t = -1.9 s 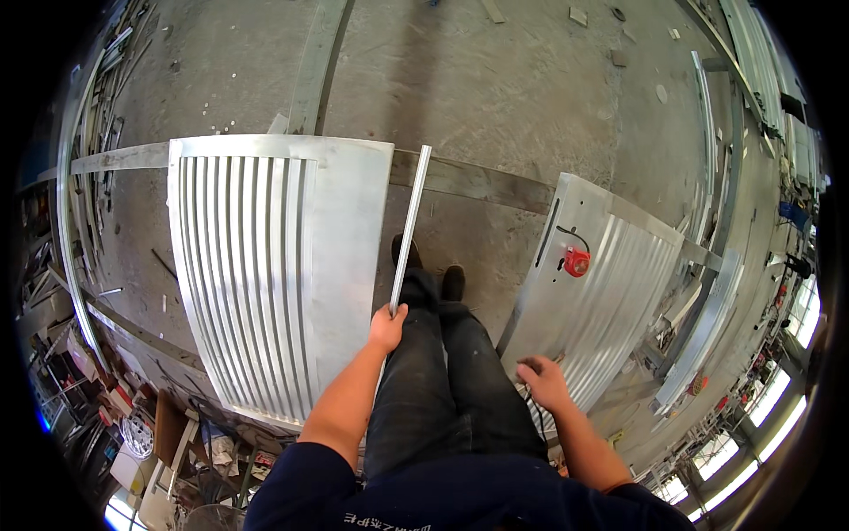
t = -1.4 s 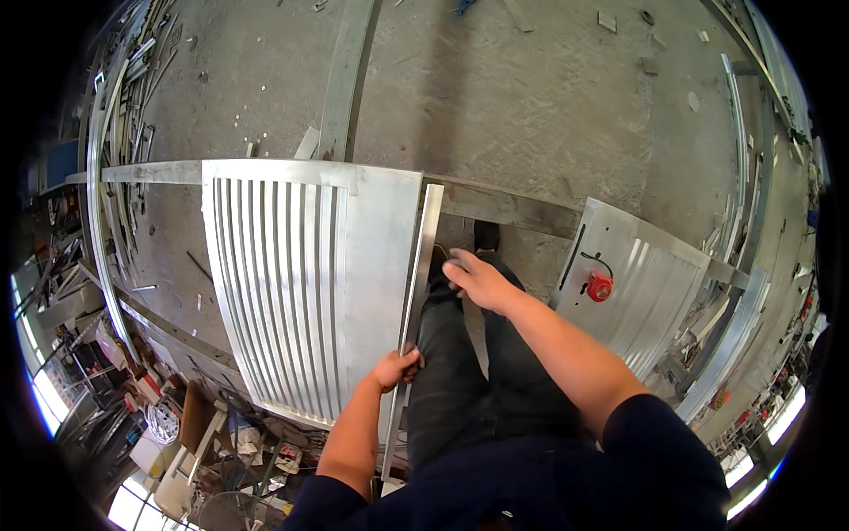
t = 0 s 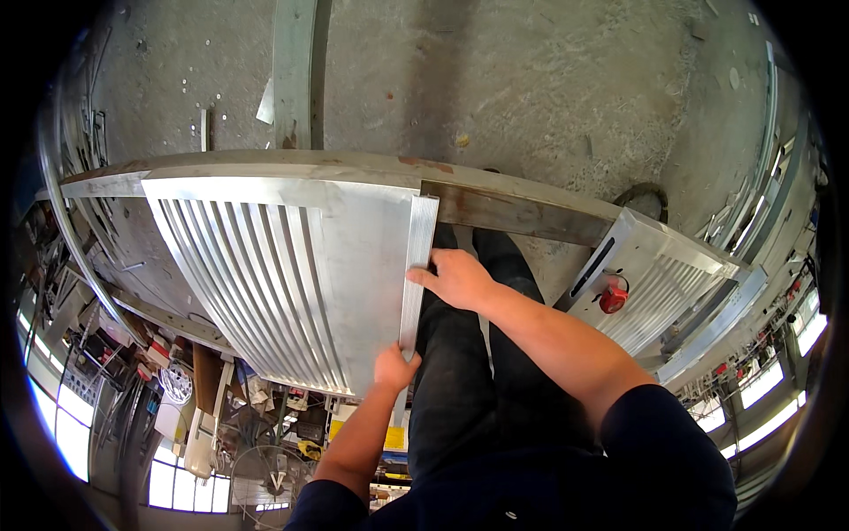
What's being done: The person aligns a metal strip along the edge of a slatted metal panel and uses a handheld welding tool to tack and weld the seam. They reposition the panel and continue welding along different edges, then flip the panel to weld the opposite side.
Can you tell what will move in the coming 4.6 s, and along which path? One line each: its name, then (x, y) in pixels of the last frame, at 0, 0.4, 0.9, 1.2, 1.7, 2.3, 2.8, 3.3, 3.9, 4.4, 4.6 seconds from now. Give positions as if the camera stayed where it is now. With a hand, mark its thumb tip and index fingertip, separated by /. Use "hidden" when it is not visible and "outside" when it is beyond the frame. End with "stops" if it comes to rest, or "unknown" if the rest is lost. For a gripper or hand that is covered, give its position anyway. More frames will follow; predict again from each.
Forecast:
long aluminium strip: (410, 319) (352, 356) (211, 327) (198, 325) (448, 299) (411, 324) (409, 299) stops
left hand: (418, 356)/(398, 346) (328, 392)/(310, 382) (126, 312)/(127, 314) (90, 240)/(86, 245) (439, 396)/(464, 380) (416, 340)/(401, 337) (417, 317)/(397, 323) stops
right hand: (410, 279)/(432, 265) (443, 320)/(435, 258) (397, 360)/(405, 345) (404, 292)/(379, 256) (481, 167)/(440, 205) (425, 248)/(433, 240) (410, 208)/(430, 213) (407, 203)/(422, 217) (406, 204)/(421, 220) (408, 204)/(422, 210) (410, 204)/(425, 187)

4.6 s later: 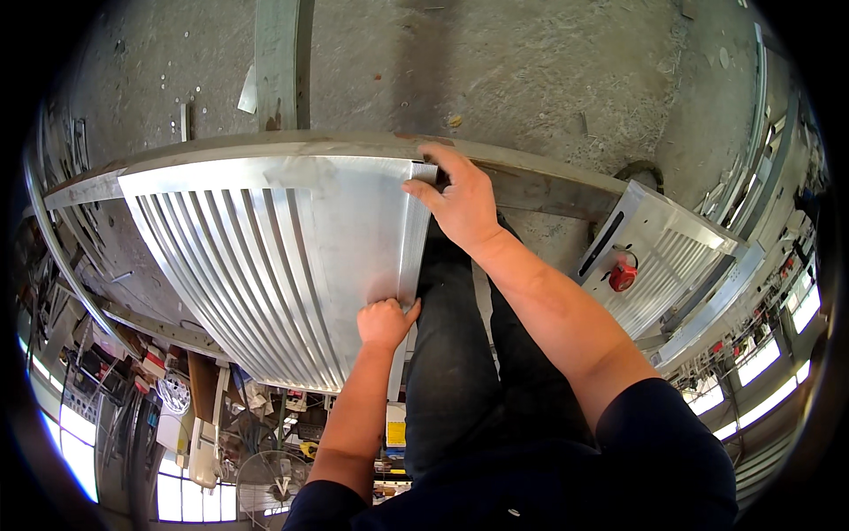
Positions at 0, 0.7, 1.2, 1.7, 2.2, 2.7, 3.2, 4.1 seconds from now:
long aluminium strip: (407, 283) (409, 284) (408, 312) (425, 300) (427, 297) (419, 304) (431, 282) (389, 259)
left hand: (417, 302)/(394, 315) (422, 297)/(401, 311) (421, 326)/(437, 330) (397, 306)/(399, 287) (397, 305)/(399, 284) (392, 308)/(398, 284) (436, 265)/(413, 238) (408, 218)/(376, 189)
right hand: (410, 181)/(424, 162) (425, 172)/(426, 157) (446, 135)/(445, 117) (458, 82)/(459, 68) (455, 73)/(458, 62) (448, 83)/(451, 71) (441, 101)/(449, 84) (384, 167)/(389, 149)

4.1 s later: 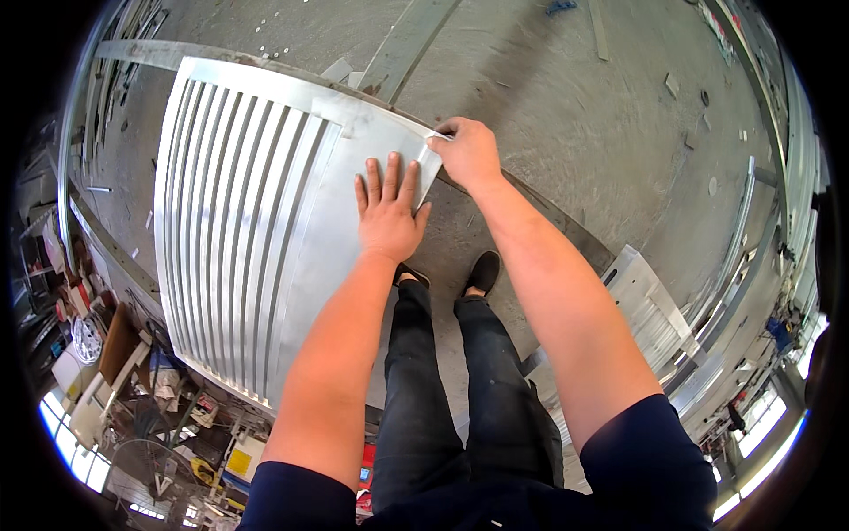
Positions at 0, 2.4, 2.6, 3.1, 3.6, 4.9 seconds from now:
long aluminium strip: (395, 232) (352, 280) (354, 318) (375, 274) (363, 291) (392, 237)
handheld welding gun with hose: hidden (743, 468) hidden outside outside hidden
left hand: (427, 202)/(413, 160) (398, 194)/(391, 154) (406, 200)/(393, 158) (418, 214)/(406, 174) (429, 212)/(421, 166) (413, 212)/(404, 170)
right hand: (431, 141)/(439, 133) (746, 459)/(756, 452) unknown

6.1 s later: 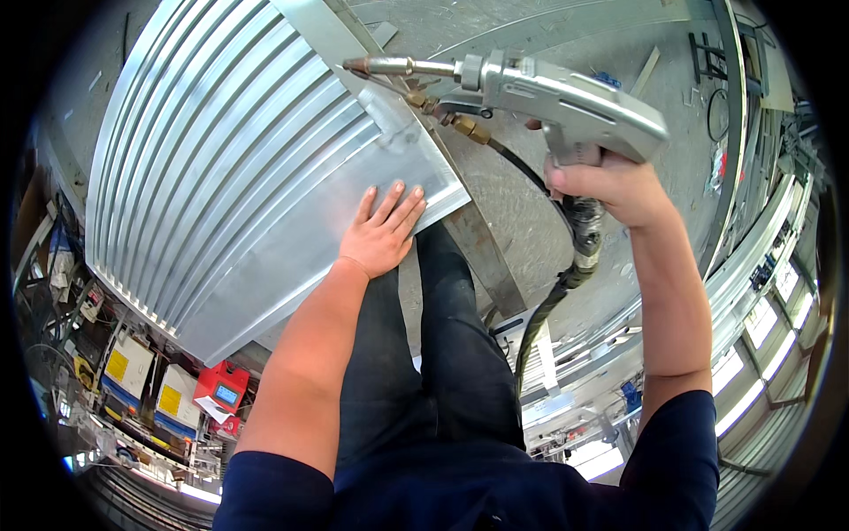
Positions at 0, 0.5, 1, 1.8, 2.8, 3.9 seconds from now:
handheld welding gun with hose: (557, 104) (491, 130) (474, 137) (476, 121) (561, 112) outside
left hand: (408, 240)/(423, 203) (410, 236)/(424, 199) (413, 230)/(437, 213) (414, 230)/(436, 211) (362, 241)/(368, 234) (361, 244)/(365, 238)
right hand: (548, 179)/(541, 131) (480, 194)/(483, 140) (474, 201)/(469, 144) (471, 180)/(484, 133) (562, 182)/(560, 128) (693, 100)/(661, 50)

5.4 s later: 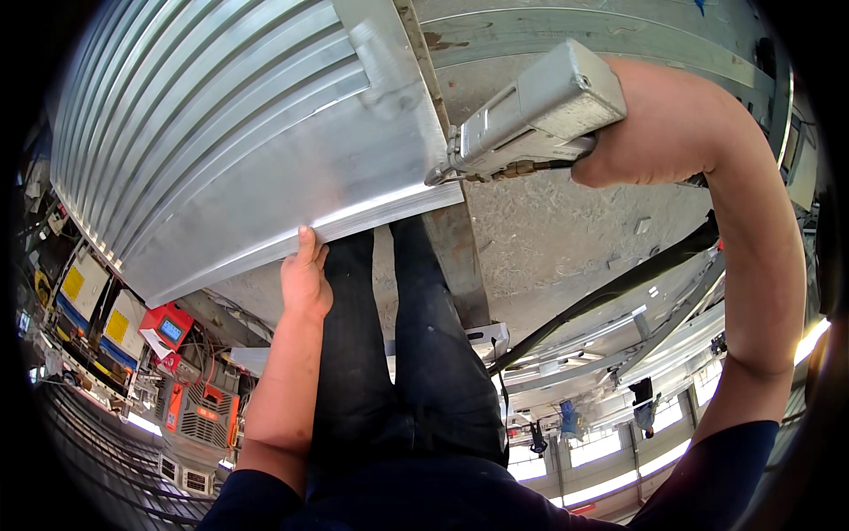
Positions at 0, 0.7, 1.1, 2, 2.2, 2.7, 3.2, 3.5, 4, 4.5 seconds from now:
long aluminium strip: (292, 242) (292, 242) (292, 242) (267, 244) (264, 237) (221, 254) (208, 263) (188, 276) (180, 288) (180, 287)
handheld welding gun with hose: (537, 117) (551, 118) (568, 116) (738, 251) (680, 364) (120, 421) (80, 319) (96, 295) (109, 285) (118, 285)
left hand: (299, 228)/(313, 230) (302, 226)/(317, 229) (304, 226)/(317, 228) (336, 202)/(343, 208) (352, 198)/(360, 198) (192, 264)/(209, 260) (188, 259)/(198, 253) (173, 271)/(194, 255) (176, 280)/(193, 261) (175, 279)/(194, 266)
right hand: (596, 164)/(561, 127) (606, 165)/(573, 134) (614, 166)/(578, 126) (714, 347)/(751, 280) (628, 442)/(698, 381) (131, 470)/(150, 448) (80, 341)/(93, 322) (92, 319)/(107, 291) (106, 310)/(120, 279) (116, 304)/(127, 281)

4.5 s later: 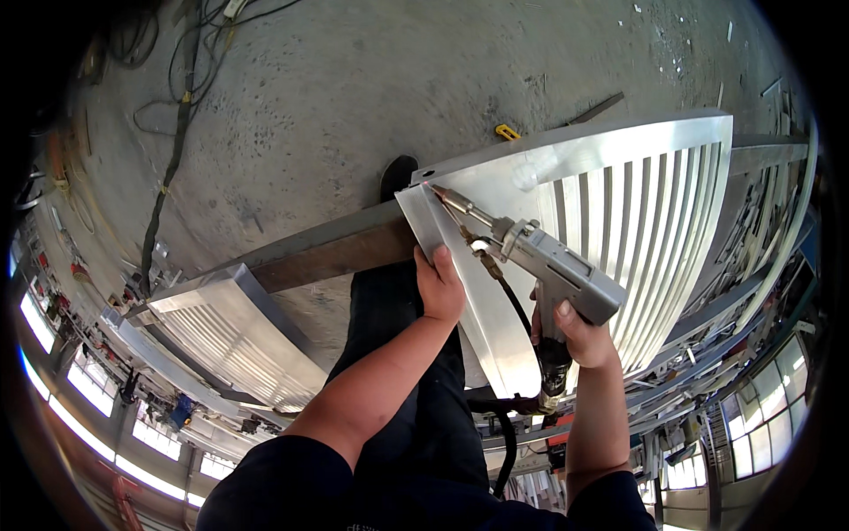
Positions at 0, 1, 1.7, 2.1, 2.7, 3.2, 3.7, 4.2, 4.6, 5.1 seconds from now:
handheld welding gun with hose: (560, 272) (549, 271) (551, 280) (554, 290) (556, 260) (551, 261) (553, 262) (555, 269) (557, 275) (557, 285)
left hand: (442, 246)/(428, 236) (430, 241)/(431, 230) (431, 242)/(430, 224) (429, 246)/(427, 229) (436, 257)/(454, 250) (436, 258)/(455, 253) (440, 259)/(461, 257) (440, 260)/(461, 258) (437, 259)/(459, 261) (435, 259)/(454, 254)
right hand: (556, 305)/(541, 276) (540, 300)/(533, 298) (544, 310)/(535, 293) (556, 324)/(546, 290) (545, 290)/(538, 285) (534, 292)/(528, 283) (536, 292)/(529, 282) (538, 298)/(534, 293) (539, 304)/(536, 299) (543, 313)/(540, 306)

